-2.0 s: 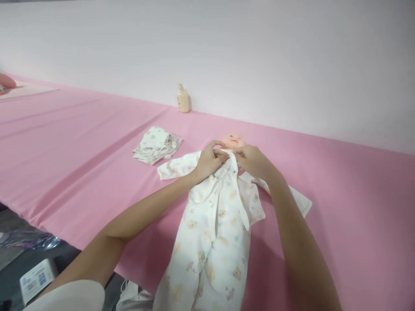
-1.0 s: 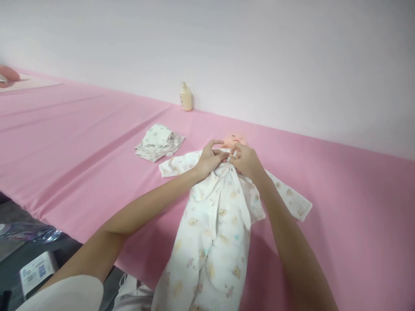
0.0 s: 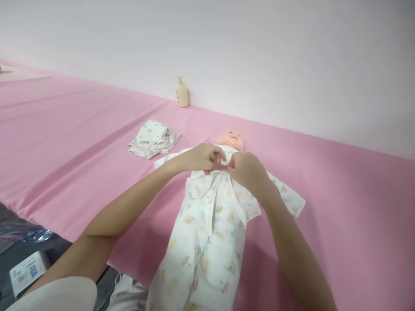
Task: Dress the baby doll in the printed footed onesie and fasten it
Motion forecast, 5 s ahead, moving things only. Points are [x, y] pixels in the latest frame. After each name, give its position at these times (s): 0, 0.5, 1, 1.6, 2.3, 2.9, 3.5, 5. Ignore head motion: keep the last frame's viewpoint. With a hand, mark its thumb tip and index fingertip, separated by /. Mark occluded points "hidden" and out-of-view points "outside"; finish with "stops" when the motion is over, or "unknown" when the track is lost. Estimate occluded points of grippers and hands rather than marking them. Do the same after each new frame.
left hand: [224, 170]/[224, 165] [224, 169]/[225, 164] [227, 165]/[226, 159] [219, 166]/[221, 162] [217, 180]/[221, 179] [214, 185]/[218, 185] [213, 183]/[219, 181] [215, 183]/[216, 176]
right hand: [232, 168]/[231, 171] [236, 168]/[233, 176] [225, 168]/[227, 170] [231, 163]/[233, 170] [222, 177]/[224, 184] [224, 187]/[229, 194] [227, 186]/[224, 192] [216, 189]/[219, 186]

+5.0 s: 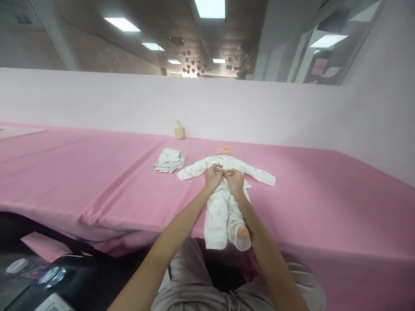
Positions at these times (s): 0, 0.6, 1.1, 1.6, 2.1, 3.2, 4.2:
left hand: [223, 170]/[222, 167] [225, 172]/[223, 170] [224, 172]/[223, 170] [225, 171]/[222, 169] [225, 172]/[224, 170] [222, 170]/[222, 177] [223, 171]/[224, 175]

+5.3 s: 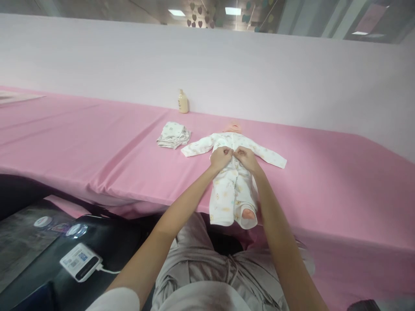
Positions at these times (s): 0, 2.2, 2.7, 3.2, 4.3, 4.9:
left hand: [231, 151]/[233, 155] [218, 153]/[218, 150] [205, 153]/[205, 153] [223, 134]/[226, 135] [231, 133]/[232, 133] [229, 139]/[231, 137]

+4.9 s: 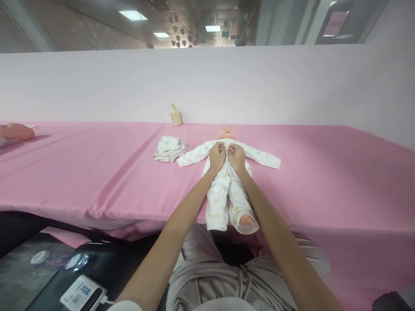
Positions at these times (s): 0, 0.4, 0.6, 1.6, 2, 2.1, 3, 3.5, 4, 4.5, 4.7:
left hand: [224, 146]/[226, 144] [224, 150]/[224, 151] [223, 150]/[224, 149] [226, 148]/[227, 149] [225, 149]/[226, 150] [227, 149]/[227, 150] [227, 161]/[225, 163] [230, 159]/[230, 161] [229, 156]/[229, 159] [231, 158]/[230, 155] [228, 158]/[228, 150]
right hand: [231, 150]/[227, 146] [229, 151]/[227, 150] [227, 149]/[226, 148] [230, 149]/[228, 150] [230, 150]/[229, 149] [230, 150]/[230, 149] [229, 161]/[228, 161] [233, 158]/[233, 159] [232, 160]/[228, 157] [233, 158]/[230, 156] [239, 154]/[237, 154]

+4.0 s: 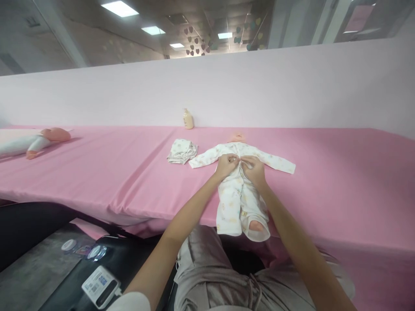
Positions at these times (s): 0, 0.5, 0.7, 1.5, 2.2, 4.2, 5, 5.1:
printed baby pants: [241, 201] [241, 201] [241, 201] [241, 201] [240, 200] [243, 214] [239, 234] [235, 259]
left hand: [240, 159]/[240, 162] [242, 161]/[241, 158] [239, 161]/[239, 153] [237, 161]/[230, 149] [235, 189]/[233, 164] [240, 220]/[236, 200] [229, 235]/[230, 239] [235, 257]/[226, 257]
right hand: [243, 163]/[239, 160] [244, 162]/[241, 159] [250, 157]/[248, 157] [243, 164]/[253, 152] [248, 169]/[247, 169] [254, 222]/[245, 193] [249, 236]/[242, 233] [244, 264]/[235, 248]

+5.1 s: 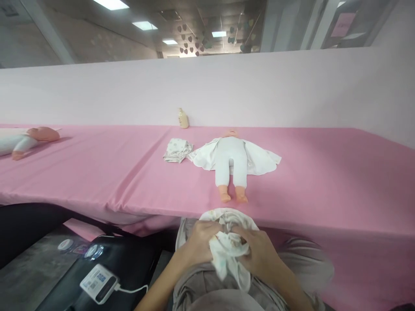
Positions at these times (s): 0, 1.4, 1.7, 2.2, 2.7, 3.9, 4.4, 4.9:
printed baby pants: [229, 246] [207, 265] [209, 266] [215, 262] [246, 286] [268, 240] [231, 260] hidden
left hand: [228, 243]/[220, 243] [215, 252]/[211, 257] [216, 254]/[212, 260] [202, 239]/[195, 245] [203, 252]/[187, 243] [252, 280]/[256, 262] [210, 234]/[231, 240] unknown
right hand: [236, 249]/[229, 236] [203, 288]/[203, 263] [219, 277]/[209, 284] [225, 287]/[231, 288] [282, 278]/[289, 275] unknown

